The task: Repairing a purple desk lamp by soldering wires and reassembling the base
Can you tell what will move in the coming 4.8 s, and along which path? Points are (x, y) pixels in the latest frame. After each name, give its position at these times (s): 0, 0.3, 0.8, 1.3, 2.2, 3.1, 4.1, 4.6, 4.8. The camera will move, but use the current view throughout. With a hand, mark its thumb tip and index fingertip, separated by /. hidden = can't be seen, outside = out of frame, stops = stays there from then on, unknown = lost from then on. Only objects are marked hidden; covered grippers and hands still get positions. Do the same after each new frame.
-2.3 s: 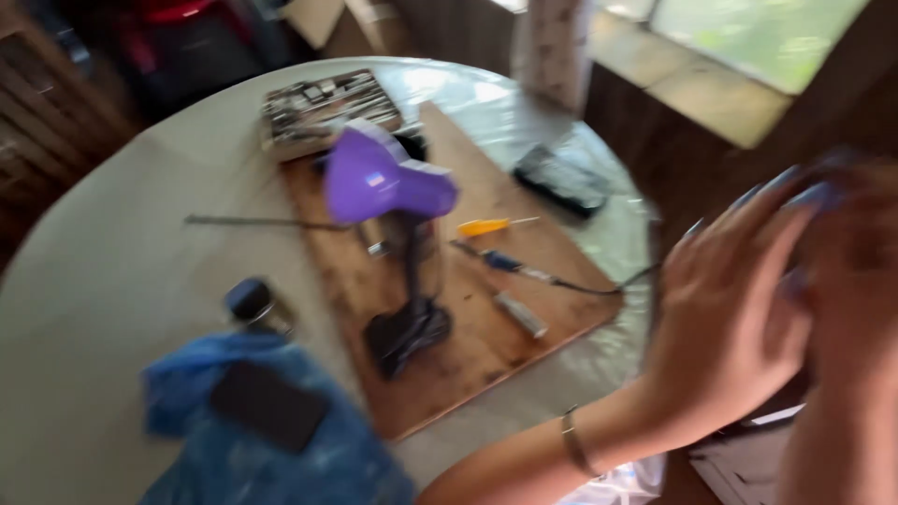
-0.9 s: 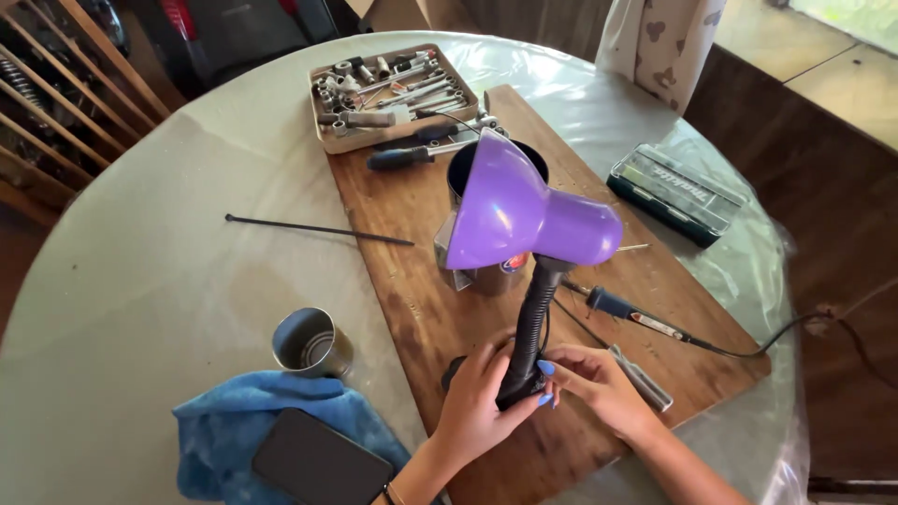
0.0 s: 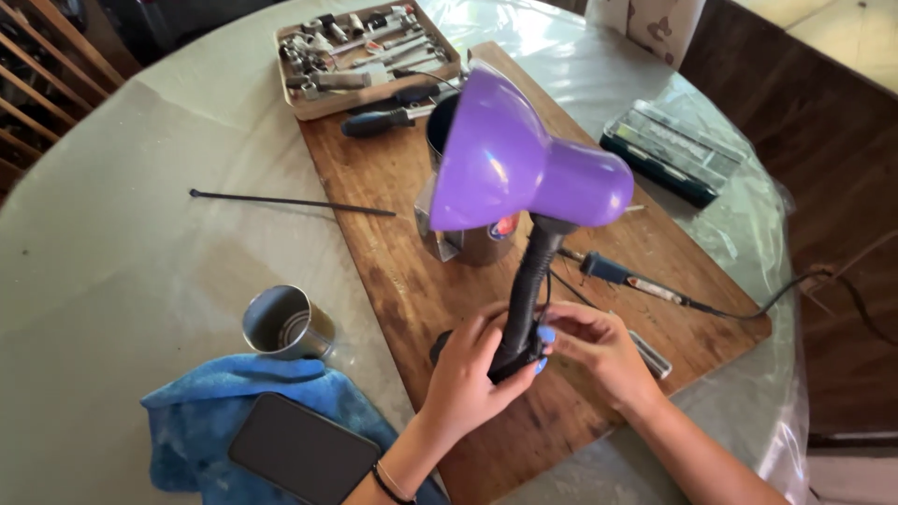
blue-handled soldering iron: (608, 269) (608, 269) (608, 269) (608, 269) (608, 269) (616, 275) (712, 288) (669, 316) (652, 314)
left hand: (535, 356)/(520, 315) (537, 358)/(525, 318) (537, 361)/(525, 318) (541, 362)/(524, 319) (543, 362)/(526, 321) (534, 367)/(521, 319) (537, 352)/(508, 335) (540, 366)/(518, 322) (538, 366)/(520, 322)
right hand: (545, 334)/(537, 317) (561, 334)/(538, 325) (542, 338)/(536, 321) (538, 335)/(535, 320) (549, 321)/(545, 309) (658, 285)/(648, 281) (761, 270)/(763, 265) (702, 292)/(695, 285) (681, 288)/(674, 287)

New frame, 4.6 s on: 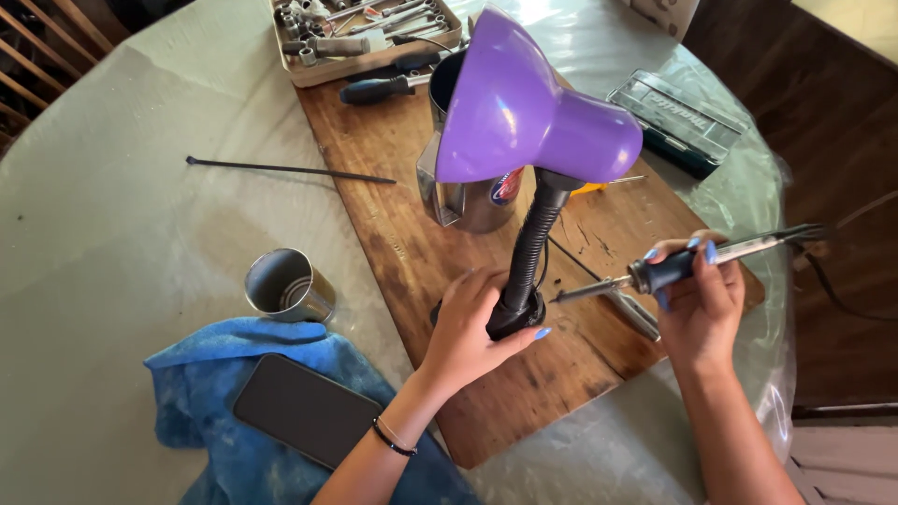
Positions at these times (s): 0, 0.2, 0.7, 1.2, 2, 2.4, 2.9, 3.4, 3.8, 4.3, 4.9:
blue-handled soldering iron: (671, 268) (655, 268) (699, 265) (699, 266) (682, 288) (669, 303) (660, 309) (659, 310) (670, 312) (660, 314) (658, 314)
right hand: (701, 254)/(695, 248) (681, 251)/(674, 250) (731, 249)/(722, 247) (729, 244)/(719, 245) (715, 280)/(722, 276) (702, 301)/(714, 296) (694, 311)/(709, 302) (693, 315)/(708, 304) (707, 316)/(720, 305) (694, 319)/(708, 307) (693, 320)/(707, 307)

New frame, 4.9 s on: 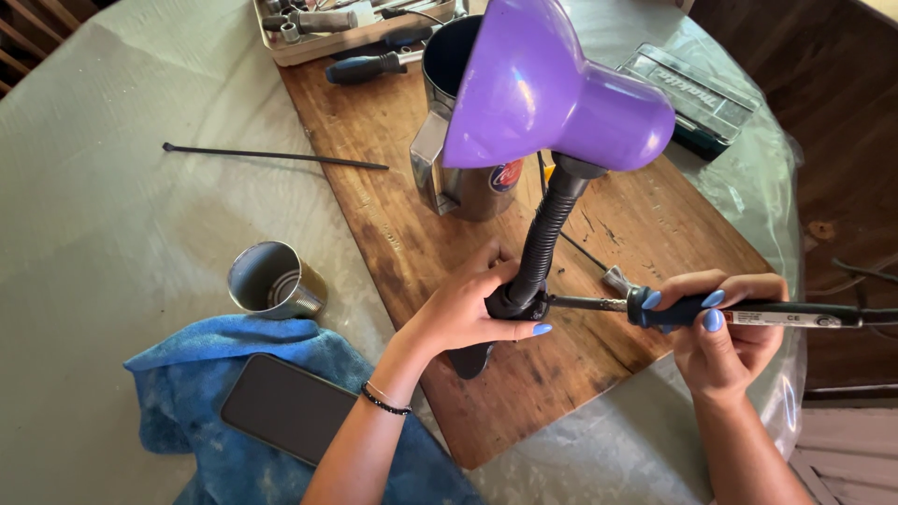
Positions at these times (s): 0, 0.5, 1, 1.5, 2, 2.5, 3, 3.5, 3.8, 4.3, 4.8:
purple desk lamp: (558, 125) (558, 124) (559, 124) (558, 125) (538, 129) stops
blue-handled soldering iron: (675, 310) (679, 302) (675, 302) (732, 274) (781, 230) (777, 232) (775, 238) (790, 244) (790, 240) (718, 226) (717, 227)
right hand: (711, 315)/(724, 300) (718, 306)/(728, 293) (712, 305)/(724, 292) (785, 272)/(771, 255) (792, 244)/(810, 211) (786, 251)/(802, 224) (790, 248)/(800, 224) (775, 252)/(815, 238) (777, 245)/(812, 234) (710, 207)/(721, 214) (705, 209)/(720, 216)

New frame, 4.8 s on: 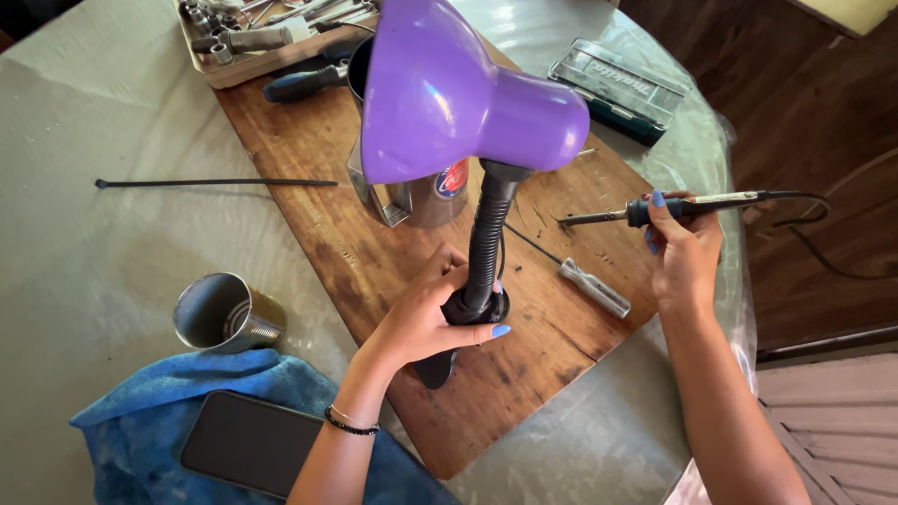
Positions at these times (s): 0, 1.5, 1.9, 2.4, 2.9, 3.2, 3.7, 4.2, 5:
purple desk lamp: (478, 132) (492, 129) (497, 126) (497, 126) (498, 126) (499, 126) (497, 128) (488, 146) (447, 151)
blue-handled soldering iron: (662, 209) (633, 293) (626, 291) (625, 298) (622, 305) (623, 303) (623, 303) (693, 231) (680, 223)
right hand: (650, 192)/(664, 198) (653, 303)/(661, 278) (642, 303)/(652, 279) (641, 309)/(650, 286) (638, 320)/(649, 296) (641, 319)/(653, 294) (640, 318)/(650, 294) (722, 222)/(704, 216) (699, 201)/(703, 222)

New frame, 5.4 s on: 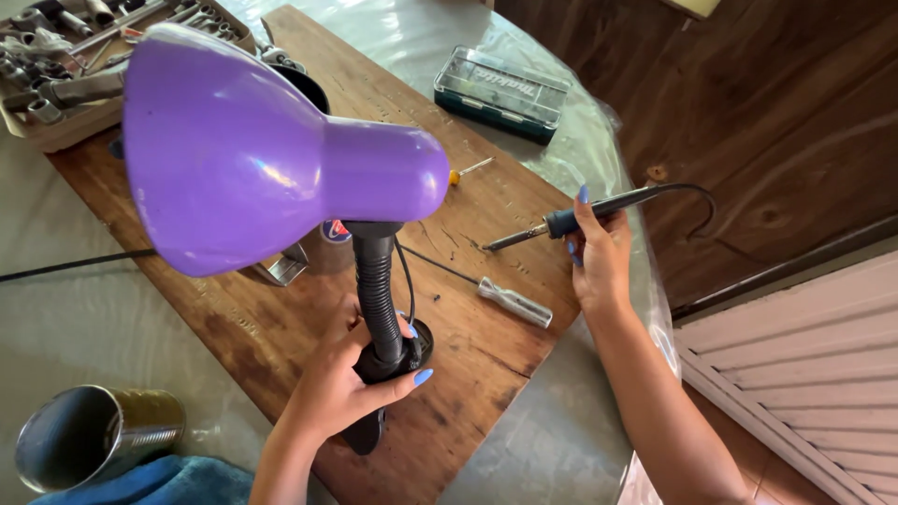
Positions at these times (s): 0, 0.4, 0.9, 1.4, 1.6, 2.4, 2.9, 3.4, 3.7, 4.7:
purple desk lamp: (324, 185) (322, 184) (326, 184) (331, 184) (332, 183) (317, 191) (353, 177) (389, 166) (399, 161) (397, 162)
blue-handled soldering iron: (572, 219) (571, 219) (555, 210) (549, 214) (551, 211) (602, 193) (601, 207) (546, 320) (538, 333) (534, 337)
left hand: (420, 377)/(409, 330) (419, 375)/(408, 330) (421, 377)/(409, 330) (423, 376)/(409, 332) (422, 376)/(410, 331) (418, 376)/(406, 333) (427, 370)/(409, 331) (433, 364)/(422, 326) stops
right hand: (580, 195)/(594, 211) (580, 194)/(592, 212) (562, 210)/(572, 198) (555, 216)/(567, 202) (559, 211)/(571, 198) (616, 194)/(620, 194) (627, 213)/(607, 188) (577, 319)/(577, 293) (570, 339)/(571, 309) (564, 347)/(567, 319)

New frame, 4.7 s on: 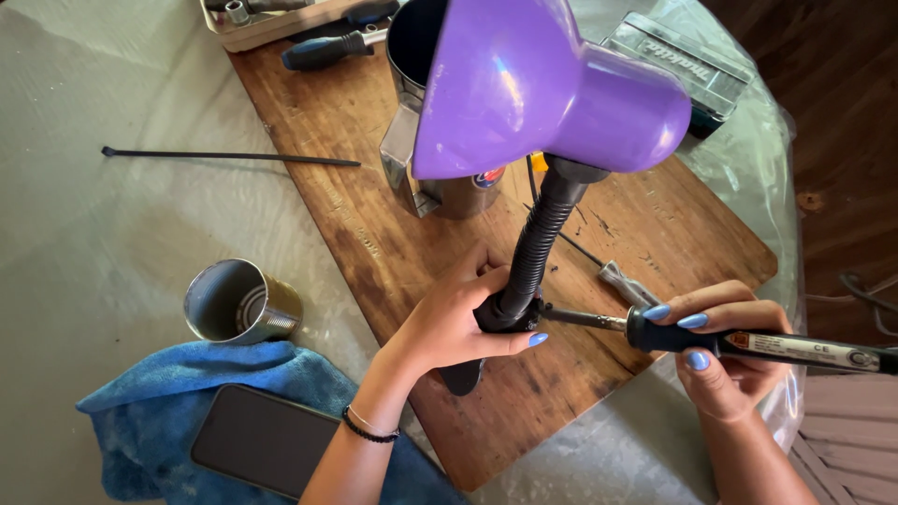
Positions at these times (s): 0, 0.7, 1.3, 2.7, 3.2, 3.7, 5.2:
purple desk lamp: (553, 121) (521, 117) (523, 109) (542, 106) (543, 105) (550, 113) (555, 190)
blue-handled soldering iron: (678, 335) (658, 201) (633, 197) (651, 206) stops
left hand: (534, 339)/(530, 297) (525, 330)/(525, 286) (531, 329)/(529, 282) (532, 326)/(529, 284) (533, 327)/(531, 286) (535, 326)/(536, 282) (529, 327)/(527, 261)
right hand: (694, 357)/(700, 329) (694, 192)/(691, 202) (709, 191)/(674, 226) (579, 306)/(566, 299) (578, 305)/(567, 300) (704, 214)/(717, 129) (604, 235)/(501, 134)

